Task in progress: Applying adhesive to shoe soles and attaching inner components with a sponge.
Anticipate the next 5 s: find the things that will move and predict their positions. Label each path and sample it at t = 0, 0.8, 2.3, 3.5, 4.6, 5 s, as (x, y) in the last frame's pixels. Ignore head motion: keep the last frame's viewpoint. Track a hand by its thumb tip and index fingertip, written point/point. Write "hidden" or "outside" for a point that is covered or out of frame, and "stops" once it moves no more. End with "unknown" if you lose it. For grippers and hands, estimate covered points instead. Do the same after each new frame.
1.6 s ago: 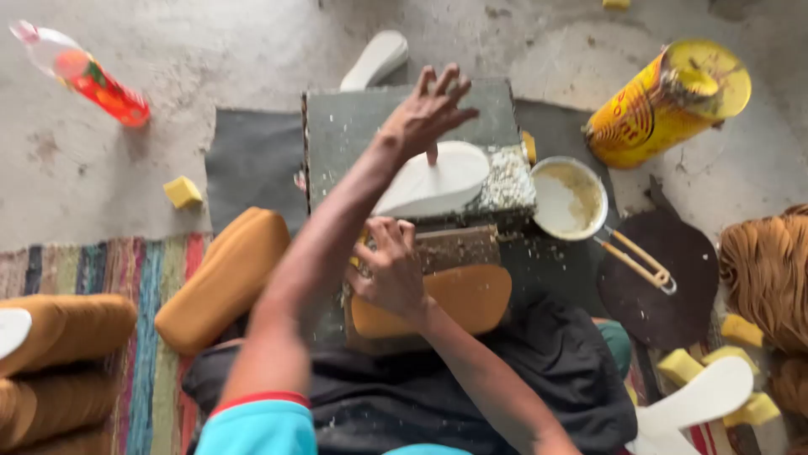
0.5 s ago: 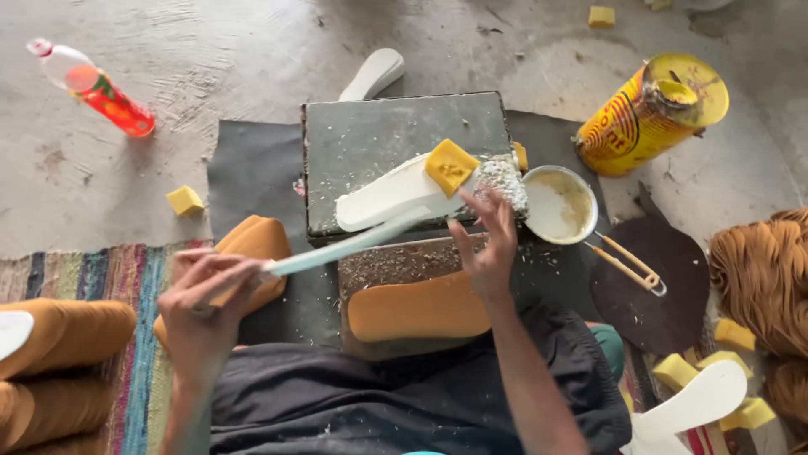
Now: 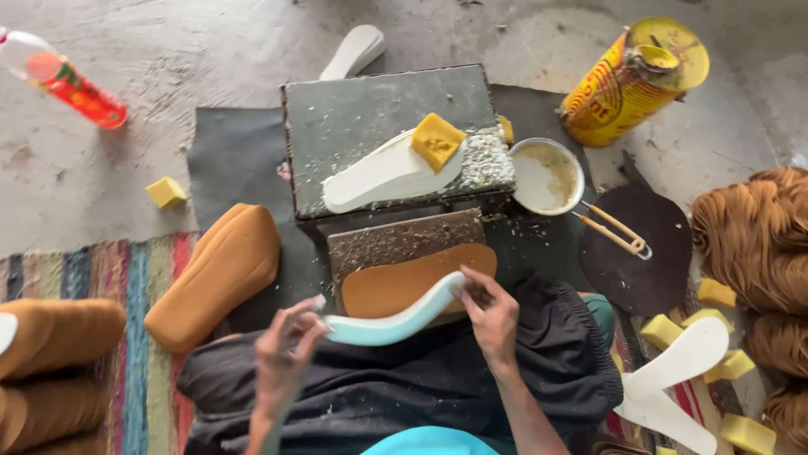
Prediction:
white foam insole: (394, 326) (413, 280) (424, 289) stops
tan sole piece: (212, 281) (212, 281) (212, 281) (219, 286) (368, 403) (425, 317)
left hand: (322, 325)/(314, 299) (359, 288)/(340, 272) (154, 310)/(135, 315) (184, 307)/(142, 318) (308, 432)/(310, 397) (345, 334)/(345, 313)
right hand: (459, 285)/(461, 264) (464, 263)/(482, 258) (401, 430)/(400, 428) (439, 413)/(436, 407) (417, 391)/(414, 373) (483, 296)/(484, 278)

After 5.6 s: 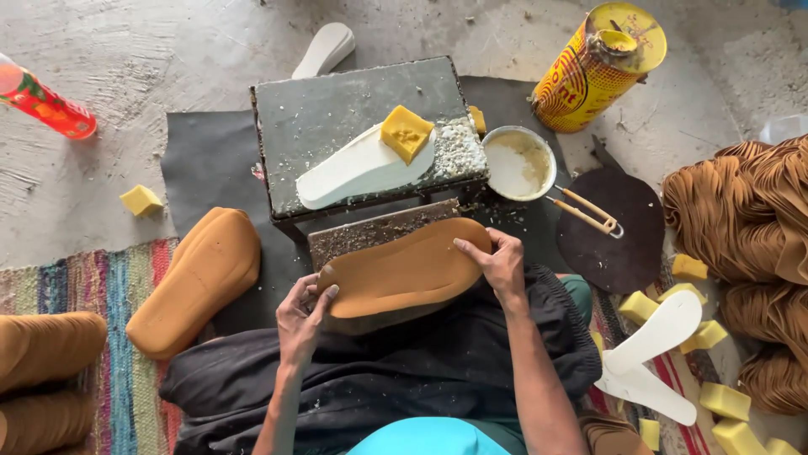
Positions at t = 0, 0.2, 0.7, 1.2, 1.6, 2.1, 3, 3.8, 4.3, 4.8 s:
yellow glue sponge: (405, 133) (405, 133) (405, 133) (413, 128) (549, 248) (550, 171) (399, 148) (367, 162) (399, 169) (444, 129)
left hand: (334, 288)/(330, 276) (335, 292)/(327, 284) (292, 286)/(285, 278) (331, 204)/(322, 188) (409, 199)/(381, 93) (362, 214)/(348, 115) (299, 214)/(314, 199) (392, 159)/(437, 88) (317, 217)/(326, 188) (271, 181)/(273, 169)
right hand: (458, 243)/(463, 237) (447, 249)/(463, 246) (511, 253)/(514, 257) (414, 144)/(429, 117) (568, 262)/(554, 249) (554, 189)/(562, 165) (421, 165)/(393, 153) (361, 177)/(364, 160) (392, 203)/(394, 171) (445, 151)/(458, 127)

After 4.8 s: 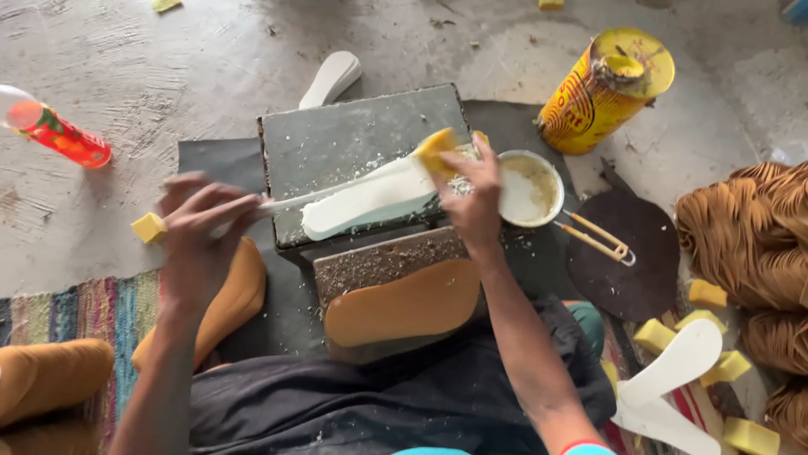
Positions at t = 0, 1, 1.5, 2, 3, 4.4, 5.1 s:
yellow glue sponge: (438, 153) (407, 167) stops
white foam insole: (350, 187) (399, 296) (398, 290) (400, 291) (412, 291) hidden hidden
tan sole piece: (227, 297) (227, 297) (227, 297) (227, 297) (227, 297) (404, 290) (402, 300)
left hand: (260, 212)/(262, 200) (331, 309)/(306, 286) (336, 303)/(318, 286) (341, 304)/(323, 289) (210, 268)/(191, 260) (325, 308)/(323, 295) (311, 255)/(298, 231)
right hand: (439, 175)/(452, 151) (461, 276)/(477, 257) (451, 269)/(472, 257) (453, 297)/(434, 274) (544, 296)/(535, 287) (459, 266)/(463, 256) (423, 205)/(446, 193)

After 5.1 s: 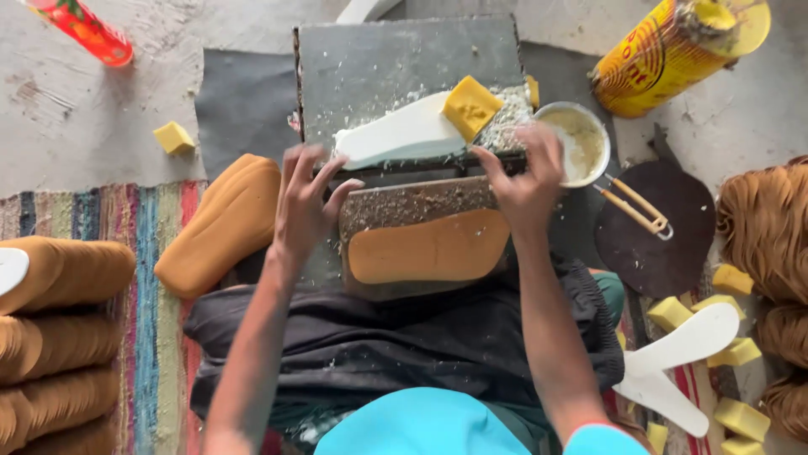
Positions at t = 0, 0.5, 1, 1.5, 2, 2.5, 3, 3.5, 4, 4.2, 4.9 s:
yellow glue sponge: (471, 107) (567, 156) (420, 111) (387, 112) (394, 156) (410, 136) (531, 93) (478, 108) stops
white foam insole: (403, 131) (403, 131) (403, 131) (403, 131) (403, 131) (403, 131) (444, 110) (395, 197) (383, 273) (381, 276) (458, 242)
left hand: (351, 186)/(342, 158) (369, 174)/(361, 146) (361, 167)/(369, 149) (367, 180)/(372, 161) (452, 115)/(519, 54) (358, 165)/(367, 148) (358, 122)/(362, 115) (287, 242)/(287, 222) (303, 308)/(304, 295) (305, 313)/(306, 303) (380, 250)/(349, 219)
right hand: (479, 151)/(508, 140) (566, 170)/(568, 155) (415, 143)/(421, 121) (402, 135)/(392, 114) (383, 174)/(388, 145) (417, 168)/(399, 136) (515, 122)/(542, 103) (449, 178)/(464, 142) (452, 256)/(459, 229) (443, 252)/(453, 219) (519, 229)/(537, 211)

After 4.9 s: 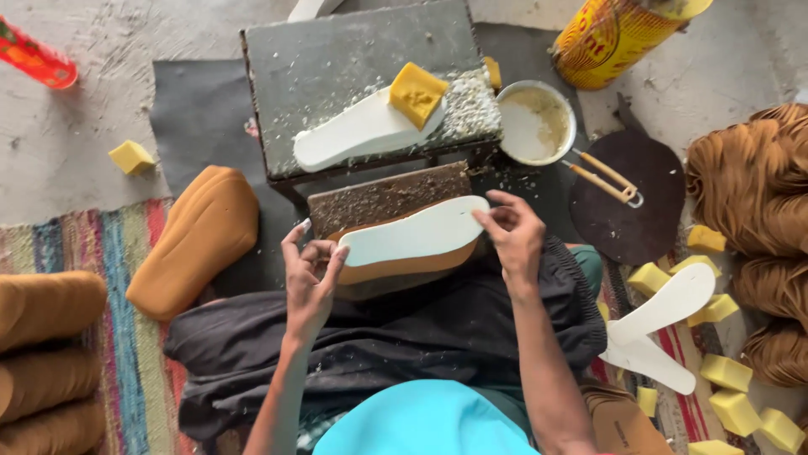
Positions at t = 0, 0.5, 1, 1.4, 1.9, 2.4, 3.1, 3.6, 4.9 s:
white foam insole: (414, 234) (398, 234) (397, 231) (397, 240) (397, 240) (397, 240) (397, 240) (397, 240) hidden
tan sole piece: (193, 244) (193, 244) (193, 244) (193, 244) (193, 244) (193, 244) (178, 255) (391, 291) (402, 233)
left hand: (343, 251)/(309, 225) (339, 247)/(317, 231) (343, 249)/(321, 236) (355, 268)/(371, 241) (351, 274)/(350, 223) (337, 266)/(336, 243) (217, 227)/(210, 215) (334, 318)/(332, 299) (331, 245)/(324, 237)
right hand: (481, 210)/(497, 190) (454, 218)/(473, 207) (452, 267)/(413, 229) (455, 276)/(415, 238) (446, 275)/(412, 235) (447, 271)/(430, 243) (391, 322)/(386, 316) (461, 262)/(454, 257) (464, 218)/(489, 211)

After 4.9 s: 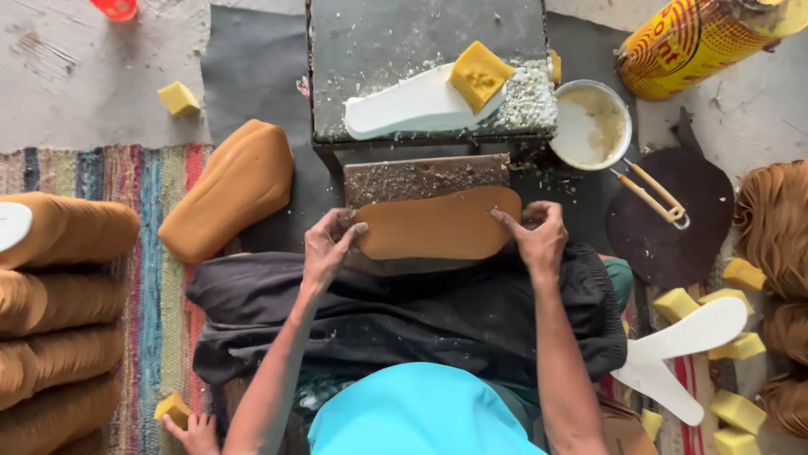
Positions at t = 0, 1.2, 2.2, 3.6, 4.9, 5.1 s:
yellow glue sponge: (480, 76) (589, 136) (429, 90) (425, 121) (477, 101) (477, 101)
white foam insole: (417, 104) (417, 104) (417, 104) (417, 104) (389, 228) (395, 228)
tan sole piece: (436, 225) (433, 244) stops
left hand: (362, 226)/(357, 217) (353, 159)/(371, 144) (344, 162)/(365, 145) (361, 155)/(370, 139) (296, 243)/(300, 226) (307, 251)/(311, 233)
right hand: (498, 220)/(524, 217) (590, 159)/(601, 137) (434, 127)/(424, 89) (426, 153)/(434, 117) (455, 168)/(461, 134) (466, 174)/(477, 140)

